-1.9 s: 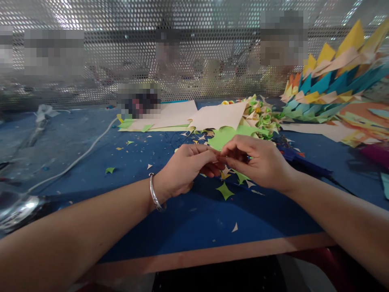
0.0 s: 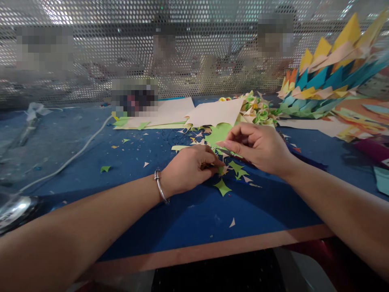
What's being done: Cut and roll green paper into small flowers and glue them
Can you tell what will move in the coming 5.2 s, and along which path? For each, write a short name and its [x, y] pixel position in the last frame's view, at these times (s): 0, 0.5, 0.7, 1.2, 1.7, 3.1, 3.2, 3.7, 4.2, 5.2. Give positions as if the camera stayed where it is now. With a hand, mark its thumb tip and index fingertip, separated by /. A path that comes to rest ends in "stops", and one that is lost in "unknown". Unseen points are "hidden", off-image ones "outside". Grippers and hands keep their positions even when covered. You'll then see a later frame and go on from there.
blue hot glue gun: [298, 156] [298, 156] [298, 156] [298, 156] [298, 156] [298, 156] [298, 156] [298, 156] [298, 156] [302, 146]
left hand: [215, 169]/[225, 170] [209, 161]/[214, 161] [209, 153]/[210, 154] [218, 149]/[213, 143] [217, 150]/[210, 143] [220, 153]/[208, 141] [219, 150]/[207, 140] [219, 152]/[207, 143] [217, 153]/[212, 151] [214, 152]/[207, 151]
right hand: [220, 147]/[230, 149] [223, 146]/[228, 149] [222, 148]/[228, 151] [221, 150]/[225, 154] [220, 153]/[220, 153] [218, 148]/[223, 153] [217, 150]/[223, 154] [221, 145]/[224, 154] [227, 145]/[230, 147] [298, 155]/[299, 149]

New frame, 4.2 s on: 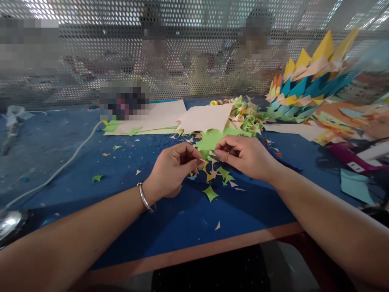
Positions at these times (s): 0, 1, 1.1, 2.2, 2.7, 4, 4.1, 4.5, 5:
small green paper flower: [205, 158] [202, 160] [202, 160] [202, 163] [206, 165] [209, 169] stops
blue hot glue gun: [280, 158] [282, 152] [283, 151] hidden [261, 177] [258, 183] stops
left hand: [205, 163]/[200, 162] [203, 162]/[196, 161] [203, 162]/[197, 161] [203, 163]/[198, 162] [204, 167]/[200, 168] [204, 170]/[202, 172] stops
right hand: [214, 155]/[217, 156] [279, 160]/[281, 154] [283, 158]/[285, 153] unknown

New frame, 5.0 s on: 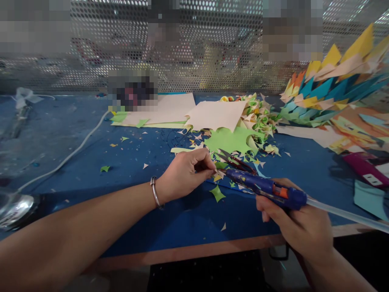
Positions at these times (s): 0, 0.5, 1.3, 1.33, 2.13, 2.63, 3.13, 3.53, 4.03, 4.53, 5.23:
small green paper flower: [219, 170] [219, 169] [220, 169] [220, 169] [216, 160] [217, 163] [215, 165] [209, 158] [213, 158] [211, 156] [212, 154]
blue hot glue gun: [271, 191] [270, 191] [273, 197] [273, 197] [292, 189] [301, 156] [299, 162] [297, 170] stops
left hand: [213, 171]/[212, 174] [213, 171]/[212, 172] [214, 171]/[212, 174] [214, 171]/[212, 174] [216, 167]/[212, 156] [216, 167]/[214, 166] [214, 169]/[213, 167] [211, 163]/[208, 159] [213, 164]/[210, 155] [210, 160]/[207, 149] [211, 158]/[210, 151]
right hand: [259, 196]/[257, 191] [252, 198]/[253, 208] [255, 203]/[251, 203] [254, 203]/[251, 203] [268, 192]/[273, 199] [291, 158]/[304, 159] [252, 165]/[253, 160] [212, 161]/[216, 164] stops

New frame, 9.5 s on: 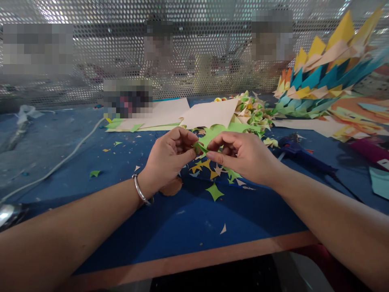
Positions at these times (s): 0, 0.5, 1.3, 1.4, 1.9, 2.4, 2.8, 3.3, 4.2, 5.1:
small green paper flower: [201, 147] [201, 148] [201, 148] [204, 148] [205, 153] [206, 153] [206, 154] [208, 160] [210, 169] [211, 169]
blue hot glue gun: [301, 154] [301, 154] [301, 154] [301, 154] [301, 154] [305, 150] [344, 142] [298, 166] [266, 180] [268, 180]
left hand: [202, 151]/[196, 143] [202, 148]/[196, 143] [201, 147]/[190, 142] [202, 150]/[190, 142] [201, 155]/[194, 147] [200, 154]/[196, 147] [199, 154]/[195, 148] [202, 158]/[201, 157] [204, 166]/[206, 164] [204, 166]/[206, 167]
right hand: [205, 157]/[209, 155] [206, 157]/[209, 156] [210, 157]/[212, 153] [214, 153]/[217, 150] [280, 156]/[283, 152] [305, 153]/[309, 149] [328, 145]/[322, 154] [282, 176]/[290, 201] [254, 197]/[253, 201] [256, 196]/[263, 210]

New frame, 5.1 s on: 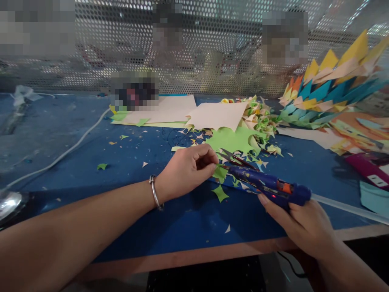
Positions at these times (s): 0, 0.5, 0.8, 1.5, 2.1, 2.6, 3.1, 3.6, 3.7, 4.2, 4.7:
small green paper flower: [221, 172] [220, 171] [217, 162] [220, 158] [219, 156] [219, 157] [209, 157] hidden hidden hidden hidden
blue hot glue gun: [274, 187] [297, 177] [320, 155] [315, 160] [309, 166] stops
red-handled thread snips: [238, 161] [238, 161] [238, 161] [238, 161] [238, 161] [238, 161] [238, 161] [236, 160] [235, 159] [248, 150] [241, 152]
pale green paper strip: [179, 148] [179, 148] hidden hidden hidden hidden hidden [190, 151] [189, 151] [200, 138] [228, 169]
left hand: [213, 169]/[216, 170] [216, 167]/[216, 166] [212, 160]/[211, 159] [215, 155]/[209, 158] [219, 159]/[213, 154] [216, 156]/[213, 160] [205, 157]/[207, 153] [185, 153]/[185, 148] [184, 153]/[183, 148] [192, 139]/[190, 138] [218, 162]/[217, 162]
right hand: [260, 201]/[264, 213] [276, 188]/[284, 206] [305, 161]/[319, 169] [261, 167]/[262, 162] [224, 159]/[227, 165] [231, 153]/[232, 160] [232, 153]/[236, 158] [233, 163]/[239, 166] [234, 162]/[240, 165] [247, 142]/[250, 147] [226, 161]/[232, 157]

